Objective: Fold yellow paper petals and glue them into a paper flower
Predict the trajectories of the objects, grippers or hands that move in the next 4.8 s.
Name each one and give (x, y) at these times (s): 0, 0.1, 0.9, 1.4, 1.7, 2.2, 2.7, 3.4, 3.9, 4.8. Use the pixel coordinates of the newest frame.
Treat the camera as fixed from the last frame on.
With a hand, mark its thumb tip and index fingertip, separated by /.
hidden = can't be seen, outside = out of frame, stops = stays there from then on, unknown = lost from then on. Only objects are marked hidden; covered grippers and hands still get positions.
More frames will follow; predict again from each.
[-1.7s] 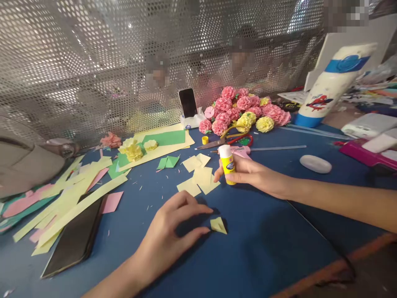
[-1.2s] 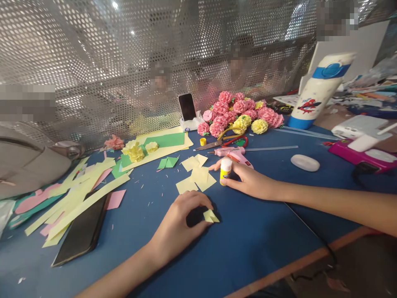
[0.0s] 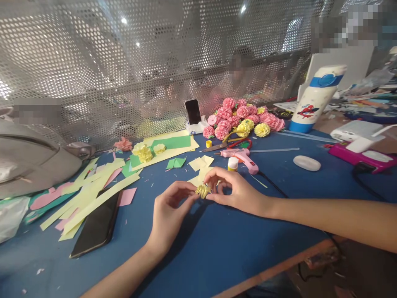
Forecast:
folded yellow paper flower: (203, 191) (205, 193) (217, 218) (202, 200) (201, 200) (209, 220) (212, 203) (211, 210) (215, 215) (218, 215)
left hand: (199, 194)/(196, 191) (199, 194)/(198, 193) (221, 225)/(226, 213) (204, 200)/(198, 182) (205, 198)/(201, 195) (218, 216)/(201, 205) (211, 208)/(208, 194) (212, 208)/(209, 207) (215, 211)/(212, 211) (220, 214)/(214, 211)
right hand: (207, 198)/(206, 185) (207, 203)/(206, 185) (213, 189)/(208, 191) (209, 193)/(210, 193) (208, 200)/(209, 200) (208, 209)/(207, 209) (211, 190)/(214, 192) (209, 203)/(212, 205) (213, 212)/(211, 207) (214, 214)/(220, 210)

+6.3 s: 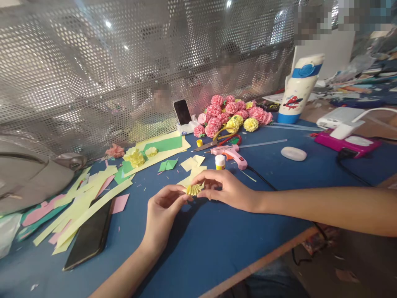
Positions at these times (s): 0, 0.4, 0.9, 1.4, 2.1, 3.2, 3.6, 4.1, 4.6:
folded yellow paper flower: (194, 190) (193, 187) (192, 188) (192, 190) (191, 191) (196, 194) (197, 200) (199, 205) (199, 204)
left hand: (190, 194)/(187, 192) (186, 192)/(183, 191) (185, 194)/(182, 193) (182, 194)/(185, 192) (182, 194)/(184, 193) (184, 199)/(191, 198) (188, 200)/(194, 199) (194, 202)/(198, 205) (193, 201)/(199, 203)
right hand: (197, 197)/(192, 189) (199, 195)/(206, 178) (200, 190)/(205, 180) (202, 187)/(198, 186) (205, 187)/(196, 188) (202, 192)/(200, 192) (202, 196)/(200, 196) stops

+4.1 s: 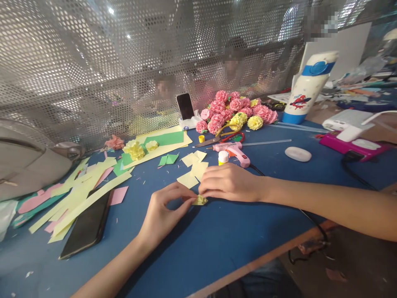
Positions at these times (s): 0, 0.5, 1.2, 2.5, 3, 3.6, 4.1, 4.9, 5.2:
folded yellow paper flower: (200, 200) (200, 200) (194, 196) (196, 200) (197, 202) (196, 197) (196, 195) (193, 195) (196, 197)
left hand: (195, 198)/(199, 201) (194, 196)/(200, 199) (191, 193)/(188, 192) (194, 197)/(192, 204) (193, 199)/(191, 208) (195, 194)/(194, 206) stops
right hand: (203, 195)/(202, 196) (204, 195)/(202, 193) (202, 197)/(202, 194) (201, 205)/(204, 203) (200, 205)/(204, 206) (200, 203)/(203, 203) (200, 200)/(202, 198) (203, 203)/(203, 207) (203, 197)/(201, 191)

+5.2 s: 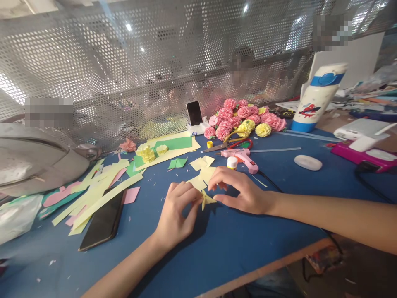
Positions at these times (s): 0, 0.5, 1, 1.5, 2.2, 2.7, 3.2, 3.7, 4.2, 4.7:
folded yellow paper flower: (206, 199) (206, 201) (208, 199) (206, 198) (209, 203) (204, 196) (206, 203) (207, 207) (205, 203) (202, 192)
left hand: (199, 198)/(201, 207) (205, 199)/(201, 204) (197, 191)/(200, 200) (210, 202)/(203, 196) (215, 209)/(207, 197) (211, 205)/(202, 189) (215, 212)/(208, 193) (217, 216)/(210, 198) (213, 210)/(200, 198) (207, 196)/(199, 185)
right hand: (213, 200)/(211, 194) (209, 200)/(211, 197) (209, 193)/(210, 197) (208, 195)/(206, 197) (208, 200)/(211, 203) (210, 194)/(203, 183) (211, 199)/(211, 195) (211, 201)/(214, 200) (212, 198)/(215, 198) (209, 202)/(214, 189)

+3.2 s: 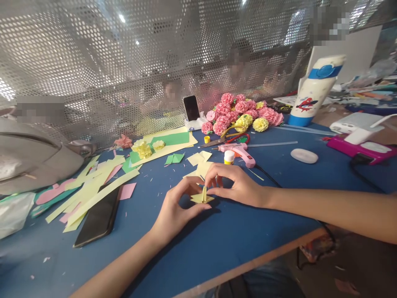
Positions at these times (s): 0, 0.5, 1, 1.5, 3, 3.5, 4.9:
folded yellow paper flower: (202, 197) (204, 200) (201, 197) (199, 186) (198, 181) (199, 185) (201, 189)
left hand: (212, 206)/(205, 187) (213, 209)/(207, 192) (210, 204)/(197, 191) (204, 189)/(196, 179) (200, 186)/(194, 170) (204, 194)/(202, 174) (208, 198)/(207, 186)
right hand: (207, 193)/(208, 189) (208, 194)/(211, 193) (208, 191)/(211, 191) (206, 195)/(211, 182) (205, 184)/(208, 180) (206, 182)/(209, 183) (207, 188)/(206, 186)

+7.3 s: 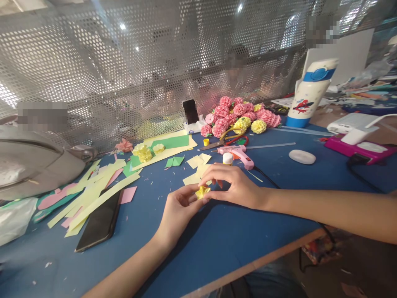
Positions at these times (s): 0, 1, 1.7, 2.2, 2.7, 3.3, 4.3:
right hand: (204, 197)/(200, 189) (204, 192)/(201, 187) (202, 196)/(197, 192) (204, 190)/(195, 186) (205, 190)/(203, 182) (207, 187)/(203, 185) (208, 192)/(201, 191)

